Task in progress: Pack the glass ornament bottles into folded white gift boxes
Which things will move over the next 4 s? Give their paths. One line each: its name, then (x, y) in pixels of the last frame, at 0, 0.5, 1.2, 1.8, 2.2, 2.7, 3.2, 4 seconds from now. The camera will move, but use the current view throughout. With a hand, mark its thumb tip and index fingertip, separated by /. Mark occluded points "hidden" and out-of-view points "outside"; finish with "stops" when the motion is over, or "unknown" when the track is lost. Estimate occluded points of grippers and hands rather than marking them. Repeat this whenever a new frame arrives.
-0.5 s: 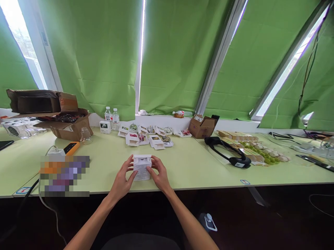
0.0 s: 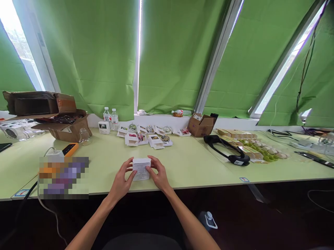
left hand: (135, 171)/(133, 159) (135, 171)/(136, 161) (136, 173)/(139, 164) stops
right hand: (148, 168)/(148, 158) (148, 168)/(146, 159) (149, 168)/(145, 162) stops

